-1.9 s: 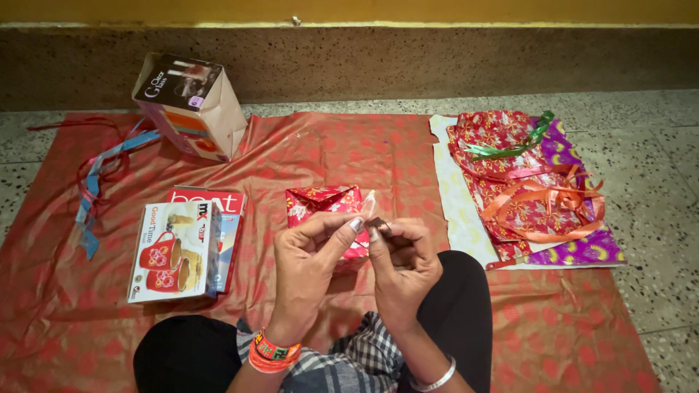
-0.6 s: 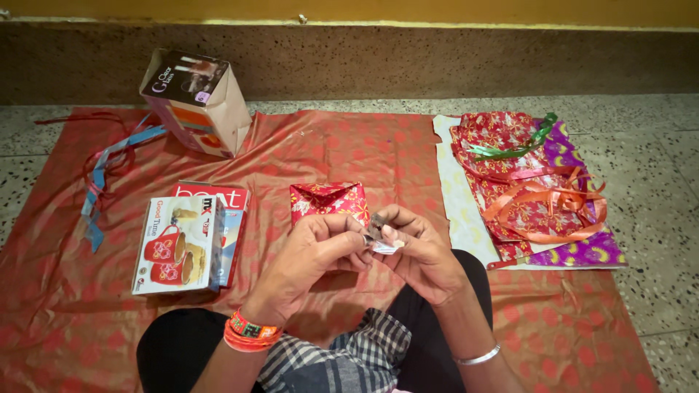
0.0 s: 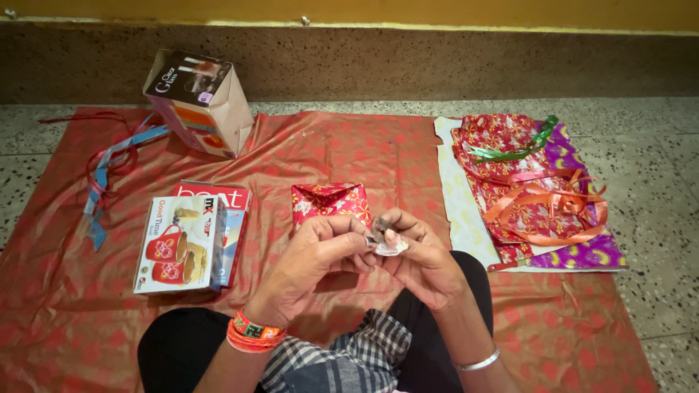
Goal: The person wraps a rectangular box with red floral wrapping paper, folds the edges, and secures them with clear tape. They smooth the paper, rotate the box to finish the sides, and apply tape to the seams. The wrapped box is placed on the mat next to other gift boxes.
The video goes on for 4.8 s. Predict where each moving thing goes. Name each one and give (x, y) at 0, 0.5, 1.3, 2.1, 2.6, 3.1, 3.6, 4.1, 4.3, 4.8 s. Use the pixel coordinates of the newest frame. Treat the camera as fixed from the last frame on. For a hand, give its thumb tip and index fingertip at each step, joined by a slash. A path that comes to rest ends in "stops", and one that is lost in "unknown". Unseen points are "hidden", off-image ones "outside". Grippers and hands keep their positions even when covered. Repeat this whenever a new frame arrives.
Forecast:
razor blade: (377, 233) (376, 237) (379, 242) (382, 239) (396, 182) (394, 172) (403, 175) (376, 160) stops
piece of clear tape: (389, 248) (383, 251) (396, 259) (395, 249) (383, 222) (382, 217) (394, 206) (327, 219) (327, 223) (336, 225)
left hand: (363, 236)/(367, 246) (366, 239)/(370, 251) (371, 246)/(375, 258) (372, 242)/(376, 250) (362, 225)/(366, 227) (356, 220)/(360, 219) (298, 208)/(323, 212) (304, 217)/(326, 219) (309, 219)/(329, 224) (318, 226)/(334, 223)
right hand: (396, 233)/(384, 224) (396, 238)/(385, 228) (397, 242)/(387, 233) (400, 241)/(386, 229) (414, 215)/(401, 196) (381, 219)/(393, 184) (396, 208)/(401, 182) (342, 220)/(367, 169) (338, 224)/(364, 168) (342, 228)/(366, 172)

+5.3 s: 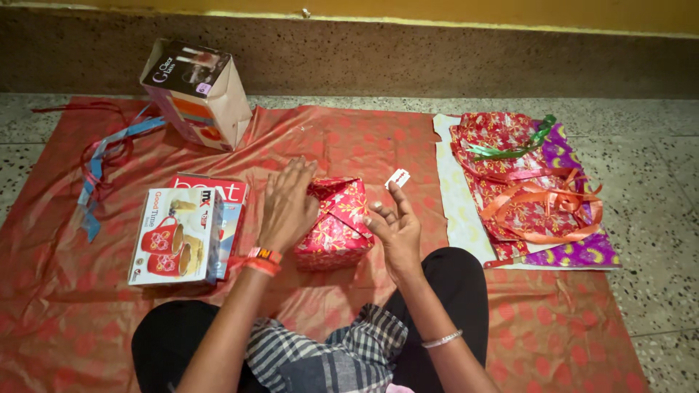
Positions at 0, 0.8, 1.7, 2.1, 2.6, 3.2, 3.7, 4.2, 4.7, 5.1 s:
razor blade: (398, 180) (391, 175) (385, 176) (385, 186) (384, 189) (387, 191) (386, 192) (386, 193) (398, 195) (399, 198)
piece of clear tape: (371, 213) (364, 211) (354, 214) hidden hidden hidden hidden hidden hidden hidden
left hand: (311, 197)/(311, 161) (318, 221)/(325, 197) (323, 236)/(329, 218) (320, 238)/(328, 222) (319, 233)/(320, 218) (325, 233)/(327, 216) (328, 233)/(330, 214) (331, 234)/(331, 215) stops
right hand: (367, 219)/(390, 183) (364, 215)/(385, 180) (357, 216)/(378, 183) (345, 219)/(375, 188) (341, 219)/(375, 191) (343, 216)/(377, 192) (344, 217)/(378, 192) (344, 217)/(377, 192) (359, 222)/(390, 196) (359, 223)/(390, 199)

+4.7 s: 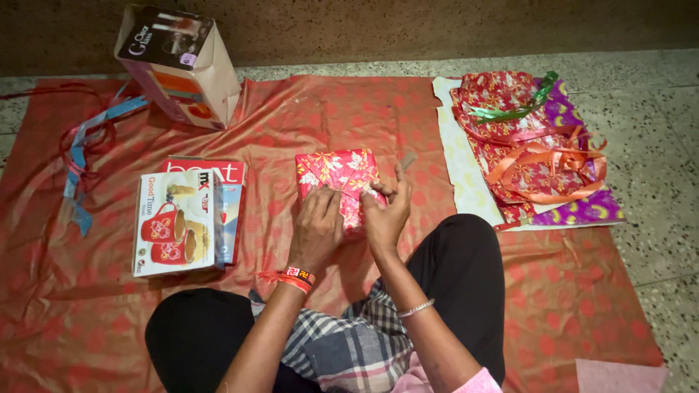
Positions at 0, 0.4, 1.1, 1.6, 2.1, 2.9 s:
razor blade: (406, 162) (407, 164) (407, 168) (415, 194) (405, 193) (401, 204)
right hand: (368, 192)/(397, 163) (367, 194)/(398, 166) (375, 191)/(397, 170) (417, 203)/(414, 196) (406, 202)/(405, 195) (395, 213)/(394, 211)

